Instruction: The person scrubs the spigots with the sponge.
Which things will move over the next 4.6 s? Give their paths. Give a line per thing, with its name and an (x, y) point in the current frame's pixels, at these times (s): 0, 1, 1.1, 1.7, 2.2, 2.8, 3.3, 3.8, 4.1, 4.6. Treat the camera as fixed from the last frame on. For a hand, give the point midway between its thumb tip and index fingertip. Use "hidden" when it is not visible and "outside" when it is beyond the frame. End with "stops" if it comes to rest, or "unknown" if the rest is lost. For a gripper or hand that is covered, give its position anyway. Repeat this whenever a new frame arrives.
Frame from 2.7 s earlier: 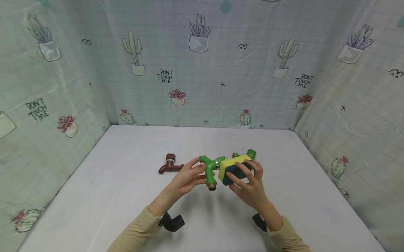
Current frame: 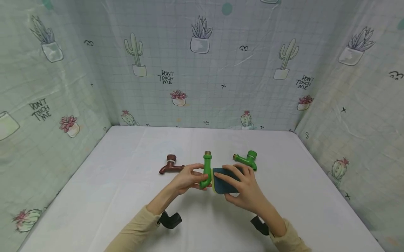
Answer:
green spigot: (207, 174) (208, 171) (208, 171) (209, 172) (212, 175) (214, 182) (211, 184) (214, 183) (214, 180) (215, 177)
yellow and dark green sponge: (227, 180) (226, 178) (227, 179) (233, 175) (234, 174) (233, 176) (228, 178) (234, 174) (239, 172) (234, 176)
left hand: (208, 173) (207, 170) (206, 169) (206, 170) (208, 173) (214, 184) (213, 183) (215, 183) (213, 181) (212, 174)
right hand: (219, 185) (219, 183) (219, 184) (229, 180) (231, 178) (229, 179) (223, 182) (229, 178) (234, 176) (230, 179)

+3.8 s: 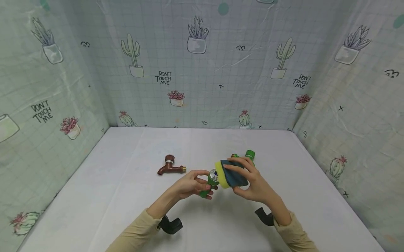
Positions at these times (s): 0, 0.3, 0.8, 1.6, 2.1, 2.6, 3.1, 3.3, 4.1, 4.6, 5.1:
green spigot: (212, 182) (212, 179) (212, 176) (208, 172) (212, 175) (212, 183) (211, 182) (212, 176) (207, 159) (208, 163) (208, 159)
yellow and dark green sponge: (231, 174) (236, 172) (232, 175) (242, 167) (239, 168) (230, 172) (225, 168) (231, 165) (225, 172) (232, 173) (228, 173)
left hand: (212, 183) (211, 180) (210, 174) (204, 171) (206, 168) (217, 184) (217, 178) (215, 175) (208, 159) (204, 158) (203, 157)
right hand: (227, 177) (231, 175) (227, 179) (239, 169) (238, 170) (226, 177) (221, 173) (226, 170) (220, 176) (228, 176) (224, 176)

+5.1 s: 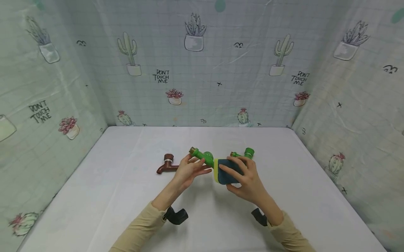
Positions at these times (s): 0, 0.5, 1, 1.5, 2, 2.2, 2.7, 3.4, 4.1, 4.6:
green spigot: (206, 158) (203, 162) (196, 158) (201, 161) (201, 166) stops
green spigot: (248, 154) (248, 154) (248, 154) (248, 154) (248, 154) (248, 154) (248, 154) (248, 154) (246, 159) (243, 167)
yellow and dark green sponge: (227, 172) (240, 173) (241, 173) (244, 172) (244, 171) (246, 171) (260, 171) (280, 174) stops
left hand: (202, 156) (199, 157) (201, 160) (204, 164) (203, 166) (200, 166) (206, 164) (247, 158) (252, 163) (246, 169)
right hand: (223, 175) (235, 176) (235, 176) (238, 174) (239, 173) (240, 173) (255, 172) (274, 175) stops

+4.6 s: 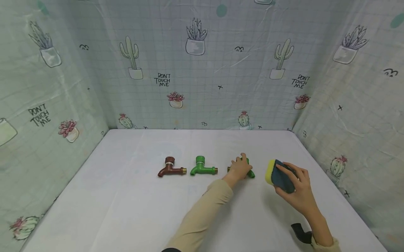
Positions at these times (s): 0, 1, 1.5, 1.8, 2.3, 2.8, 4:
green spigot: (245, 169) (234, 167) (220, 170) (212, 175) (215, 188) (216, 192) (214, 188)
yellow and dark green sponge: (280, 176) (267, 174) (246, 173) (231, 177) (228, 178) (227, 177) (224, 175)
left hand: (247, 172) (237, 163) (217, 162) (211, 165) (210, 167) (212, 171) (210, 168)
right hand: (276, 178) (263, 176) (241, 177) (224, 182) (220, 186) stops

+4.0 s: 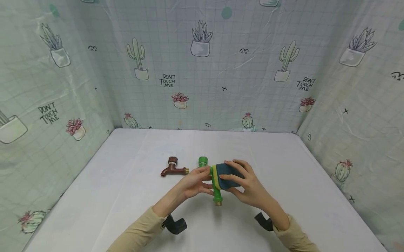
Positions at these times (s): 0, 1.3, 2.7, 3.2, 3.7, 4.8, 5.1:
green spigot: (216, 187) (216, 177) (216, 181) (220, 190) (222, 179) (219, 170) (220, 174)
yellow and dark green sponge: (227, 176) (236, 169) (235, 174) (231, 174) (242, 168) (242, 166) (238, 171)
right hand: (222, 183) (228, 175) (232, 181) (227, 180) (233, 173) (235, 173) (232, 179)

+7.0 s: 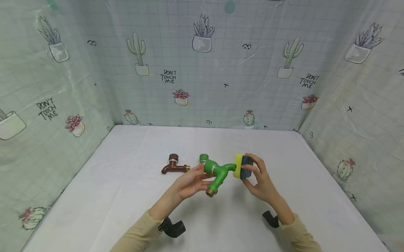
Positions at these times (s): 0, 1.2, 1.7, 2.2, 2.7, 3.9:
green spigot: (220, 172) (213, 161) (208, 159) (210, 161) (214, 160) (210, 159)
yellow and dark green sponge: (243, 167) (228, 176) (238, 178) (234, 177) (233, 176) (231, 183)
left hand: (208, 165) (207, 161) (199, 156) (197, 157) (204, 156) (203, 154)
right hand: (242, 173) (219, 183) (228, 185) (229, 188) (229, 184) (225, 192)

